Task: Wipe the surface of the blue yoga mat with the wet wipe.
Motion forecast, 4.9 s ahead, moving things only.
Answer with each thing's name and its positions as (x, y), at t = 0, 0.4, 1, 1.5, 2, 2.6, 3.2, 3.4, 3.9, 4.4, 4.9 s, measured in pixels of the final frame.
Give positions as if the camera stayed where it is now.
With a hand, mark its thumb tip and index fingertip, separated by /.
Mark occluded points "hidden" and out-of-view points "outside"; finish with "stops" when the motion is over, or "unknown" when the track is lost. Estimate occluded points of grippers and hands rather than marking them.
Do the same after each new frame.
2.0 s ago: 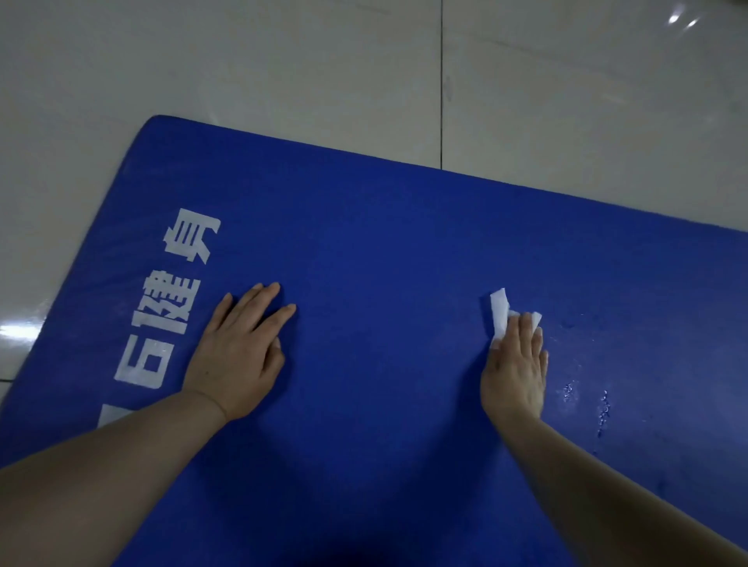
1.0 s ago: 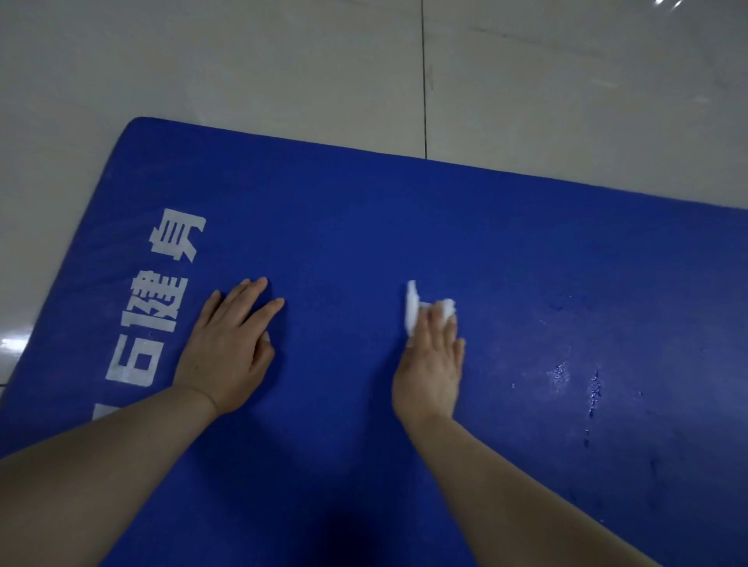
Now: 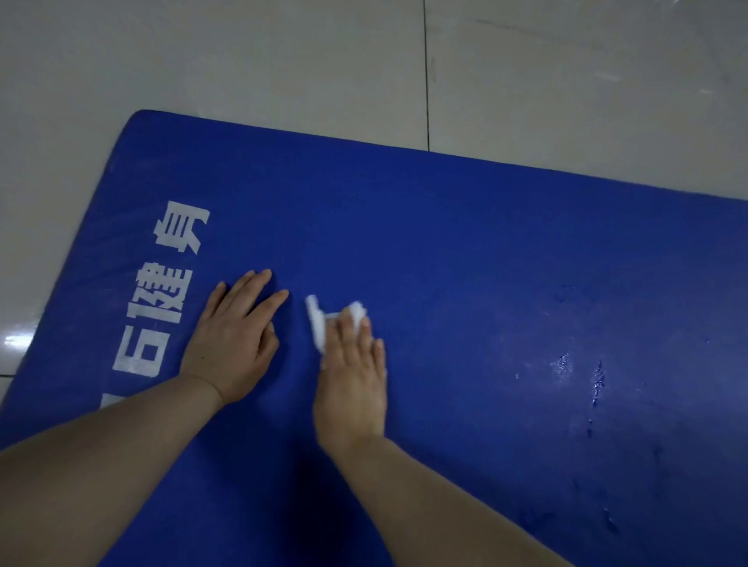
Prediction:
white wet wipe: (332, 320) (439, 324) (323, 356) (398, 329) (447, 344) (424, 336) (422, 332) (421, 332) (423, 335) (330, 344) (455, 328)
left hand: (268, 325)/(278, 295) (259, 346)/(268, 313) (263, 348)/(269, 317) (261, 348)/(270, 316) (256, 350)/(270, 314) (261, 350)/(270, 321) (259, 354)/(267, 318) (271, 351)/(271, 318) (276, 430)/(281, 392) (226, 438)/(255, 414) (217, 469)/(249, 448)
right hand: (337, 362)/(343, 305) (443, 361)/(453, 316) (346, 400)/(346, 340) (406, 374)/(410, 311) (447, 381)/(456, 336) (415, 372)/(431, 331) (408, 366)/(429, 327) (405, 367)/(426, 328) (410, 368)/(418, 328) (328, 374)/(322, 317) (445, 364)/(462, 318)

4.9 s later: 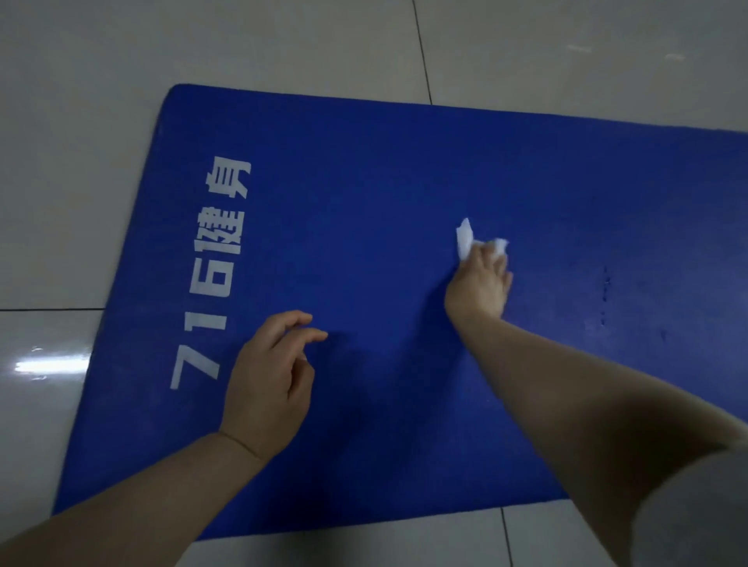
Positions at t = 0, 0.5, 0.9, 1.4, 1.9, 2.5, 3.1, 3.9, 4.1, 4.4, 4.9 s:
white wet wipe: (477, 246) (470, 270) (352, 316) (498, 324) (354, 309) (374, 351) (353, 383) (323, 429) (421, 417) (409, 429) (390, 447)
left hand: (296, 355)/(321, 336) (321, 340)/(336, 326) (316, 333)/(332, 321) (298, 348)/(316, 331) (292, 338)/(311, 324) (311, 335)/(329, 321) (314, 337)/(333, 321) (309, 359)/(328, 343) stops
right hand: (471, 278)/(482, 237) (473, 297)/(481, 267) (342, 364)/(332, 309) (490, 354)/(509, 324) (366, 340)/(374, 291) (394, 387)/(399, 332) (283, 454)/(265, 403) (357, 450)/(327, 403) (460, 444)/(434, 396) (309, 460)/(287, 408) (446, 470)/(389, 433)

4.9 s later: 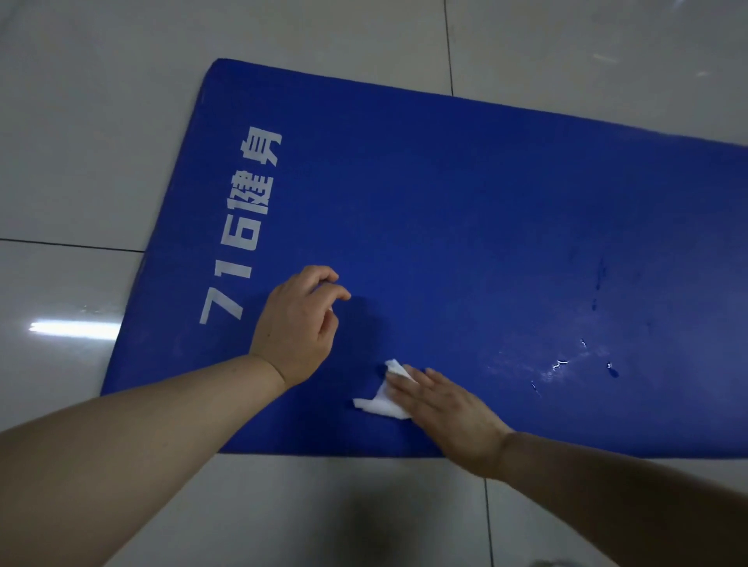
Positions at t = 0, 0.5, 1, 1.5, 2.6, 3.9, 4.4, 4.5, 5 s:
white wet wipe: (388, 396) (274, 436) (462, 436) (517, 215) (502, 212) (485, 102) (471, 123) (516, 132) (415, 97)
left hand: (324, 310)/(341, 298) (336, 308)/(351, 296) (388, 317)/(400, 303) (426, 290)/(422, 265) (441, 179)/(428, 155) (443, 182)/(422, 170) stops
right hand: (436, 422)/(388, 383) (309, 444)/(264, 432) (493, 442)/(454, 430) (518, 235)/(512, 214) (492, 243)/(512, 204) (482, 116)/(493, 96) (489, 147)/(476, 118) (536, 150)/(524, 126) (422, 120)/(415, 91)

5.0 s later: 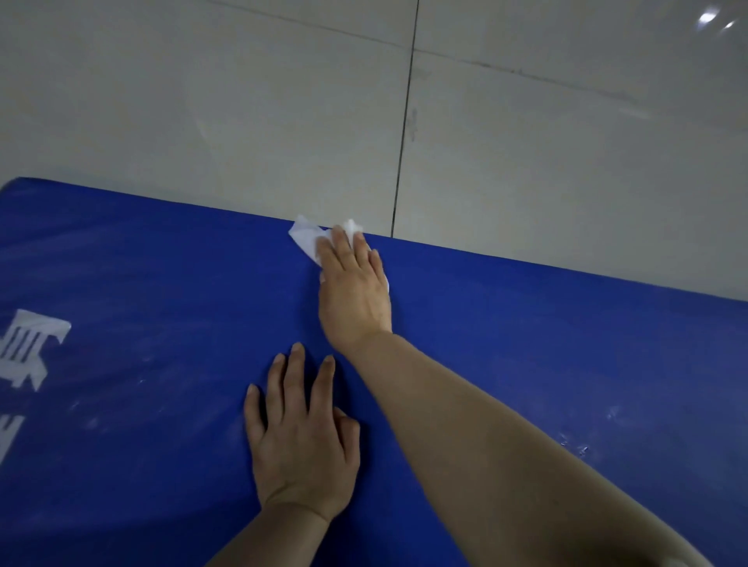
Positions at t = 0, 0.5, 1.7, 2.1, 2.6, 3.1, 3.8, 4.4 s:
white wet wipe: (324, 240) (531, 282) (427, 324) (462, 332) (568, 383) (576, 392) (580, 426) (371, 418)
left hand: (337, 410)/(319, 365) (335, 408)/(318, 365) (335, 405)/(316, 364) (335, 403)/(318, 362) (331, 400)/(318, 360) (269, 457)/(269, 401) (266, 461)/(273, 400) (262, 452)/(272, 399)
right hand: (332, 274)/(325, 229) (532, 320)/(527, 290) (458, 374)/(439, 319) (471, 383)/(471, 332) (571, 431)/(562, 388) (569, 437)/(577, 391) (573, 473)/(578, 429) (389, 473)/(386, 407)

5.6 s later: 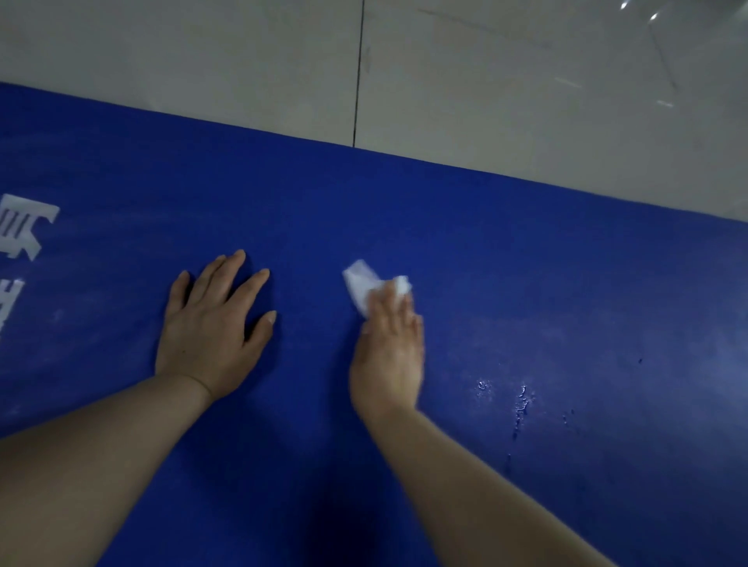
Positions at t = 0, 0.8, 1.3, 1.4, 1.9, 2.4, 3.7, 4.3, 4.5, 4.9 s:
white wet wipe: (373, 289) (328, 311) (449, 295) (397, 298) (459, 307) (286, 361) (335, 380) (384, 348) stops
left hand: (267, 313)/(257, 274) (258, 303)/(256, 271) (250, 306)/(255, 272) (251, 302)/(255, 272) (245, 303)/(255, 273) (241, 302)/(253, 273) (238, 410)/(249, 374) (242, 403)/(260, 358) (249, 409)/(262, 348) (249, 396)/(263, 353)
right hand: (380, 329)/(382, 283) (340, 359)/(333, 305) (443, 331)/(452, 292) (397, 341)/(407, 293) (453, 342)/(465, 305) (305, 412)/(299, 363) (361, 439)/(349, 379) (377, 393)/(388, 357) (376, 391)/(388, 358) (376, 389)/(388, 344)

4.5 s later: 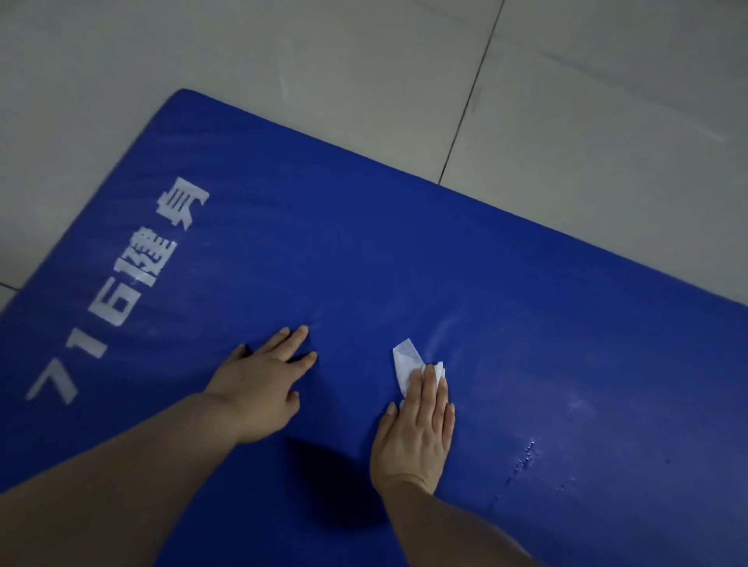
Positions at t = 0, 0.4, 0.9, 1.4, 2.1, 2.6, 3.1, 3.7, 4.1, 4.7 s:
white wet wipe: (415, 367) (415, 371) (302, 388) (312, 383) (346, 389) (480, 441) (327, 437) (298, 454) (376, 483) (457, 533)
left hand: (299, 382)/(320, 338) (301, 373)/(319, 342) (266, 398)/(293, 375) (260, 411)/(287, 383) (260, 407)/(285, 377) (262, 414)/(282, 387) (260, 396)/(279, 374) (263, 402)/(282, 381) (259, 421)/(279, 403) (260, 414)/(281, 394)
right hand: (398, 402)/(416, 377) (399, 400)/(419, 366) (325, 420)/(316, 369) (310, 421)/(330, 377) (345, 424)/(363, 382) (464, 470)/(492, 439) (336, 484)/(349, 433) (298, 498)/(320, 450) (354, 517)/(392, 484) (425, 554)/(464, 531)

